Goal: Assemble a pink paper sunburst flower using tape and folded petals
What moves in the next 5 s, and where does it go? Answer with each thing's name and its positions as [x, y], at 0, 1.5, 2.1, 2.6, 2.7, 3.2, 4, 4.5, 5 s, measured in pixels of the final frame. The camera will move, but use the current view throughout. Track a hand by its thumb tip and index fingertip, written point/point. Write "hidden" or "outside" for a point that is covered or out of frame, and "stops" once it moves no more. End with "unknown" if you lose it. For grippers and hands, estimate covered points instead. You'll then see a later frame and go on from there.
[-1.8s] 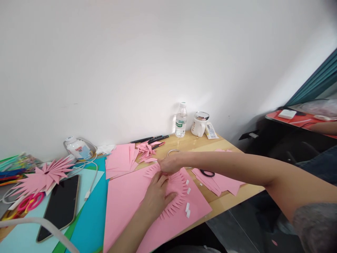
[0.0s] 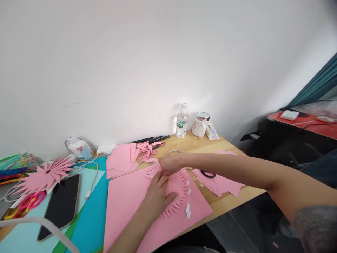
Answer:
left hand: [176, 193]/[175, 180] [175, 193]/[174, 181] [174, 194]/[170, 176] [175, 194]/[172, 180] [175, 194]/[172, 180] [176, 194]/[173, 178] [175, 193]/[174, 179] [175, 193]/[171, 175] [164, 177]/[167, 168]
right hand: [167, 173]/[169, 172] [164, 160]/[167, 163] [169, 168]/[169, 171] [169, 168]/[170, 172] [169, 168]/[170, 172] [170, 169]/[168, 169] [169, 170]/[168, 164] [170, 158]/[164, 159] [176, 199]/[171, 183]

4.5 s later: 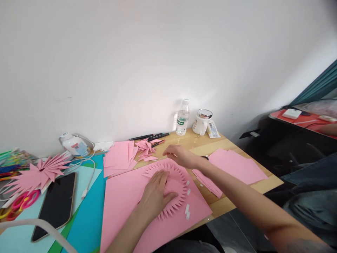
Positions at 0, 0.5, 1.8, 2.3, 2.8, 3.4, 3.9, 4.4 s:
pink paper sunburst ring: [171, 186] [166, 188] [163, 181] [168, 177] [167, 179] [163, 182] stops
left hand: [174, 193]/[171, 175] [164, 177]/[167, 167] [159, 180]/[161, 171] [161, 177]/[162, 172] [164, 181]/[165, 168] [163, 188]/[161, 170] [164, 189]/[161, 171] [159, 181]/[158, 173]
right hand: [170, 157]/[164, 158] [175, 199]/[170, 182] [165, 179]/[159, 179] [163, 205]/[155, 194] [180, 195]/[177, 175] [174, 197]/[165, 176] [172, 195]/[164, 176] [190, 156]/[181, 155]

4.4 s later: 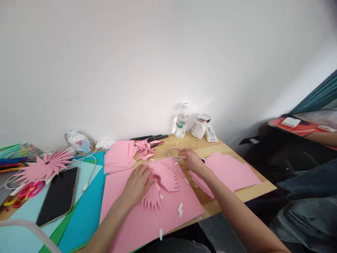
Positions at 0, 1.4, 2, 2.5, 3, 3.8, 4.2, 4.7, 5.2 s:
thin white tape roll: [176, 153] [158, 157] [151, 156] [128, 160] [123, 166] [124, 167] stops
folded pink paper petal: hidden hidden hidden hidden hidden [165, 141] [161, 149] [146, 153] [148, 154]
left hand: [155, 179]/[155, 172] [155, 167]/[159, 165] [152, 165]/[156, 164] [131, 167]/[133, 166] [126, 173]/[129, 171] [130, 169]/[129, 168] [159, 156]/[155, 150] [152, 155]/[148, 158] [153, 157]/[150, 156]
right hand: [186, 158]/[178, 156] [168, 158]/[165, 153] [163, 164]/[162, 165] [170, 157]/[165, 157] [137, 165]/[131, 145] [164, 138]/[161, 137] [163, 150]/[163, 142] [166, 152]/[170, 154] [167, 150]/[165, 148]

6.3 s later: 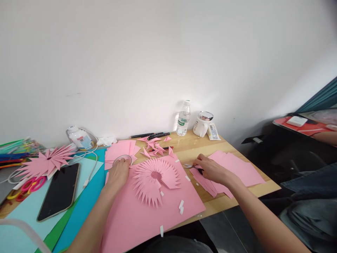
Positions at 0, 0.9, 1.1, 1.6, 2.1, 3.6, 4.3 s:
thin white tape roll: [123, 162] [147, 156] [151, 158] [159, 163] [156, 166] [165, 173] [129, 161]
black-handled scissors: [197, 168] [211, 163] [203, 169] [196, 175] [185, 173] [188, 164] [205, 172]
folded pink paper petal: hidden [117, 163] [120, 163] [124, 163] [131, 163] [141, 165] [132, 161]
left hand: [127, 168]/[132, 168] [133, 159]/[135, 141] [137, 160]/[138, 138] [141, 162]/[142, 146] [151, 162]/[150, 147] [163, 171]/[166, 153] [131, 164]/[137, 159]
right hand: [205, 170]/[195, 169] [204, 165]/[202, 152] [196, 171]/[194, 158] [189, 181]/[185, 167] [179, 177]/[174, 161] [190, 166]/[192, 170] [212, 177]/[202, 165]

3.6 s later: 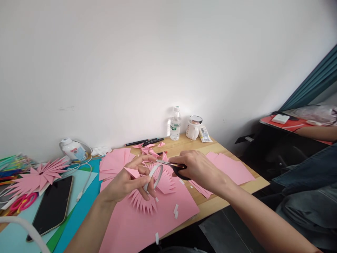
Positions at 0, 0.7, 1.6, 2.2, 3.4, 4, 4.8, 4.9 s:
thin white tape roll: [153, 178] [124, 170] [121, 174] stops
black-handled scissors: [175, 167] [199, 175] [190, 168] stops
folded pink paper petal: [132, 172] [127, 169] [141, 165] [150, 169] [137, 156] [143, 157] [154, 176] [153, 176]
small white tape piece: hidden [130, 169] [147, 167] hidden [148, 159] hidden hidden hidden
left hand: [153, 177]/[156, 159] [125, 173]/[131, 167] [153, 169]/[150, 170] [152, 163]/[155, 169] [143, 159]/[144, 161] [145, 160]/[141, 156] [154, 176]/[153, 173] [154, 176]/[153, 174]
right hand: [180, 170]/[181, 174] [206, 179]/[195, 168] [189, 162]/[188, 164] [148, 184]/[157, 155] [150, 157]/[150, 162] [143, 164]/[147, 153] [169, 189]/[171, 162] [170, 194]/[172, 164]

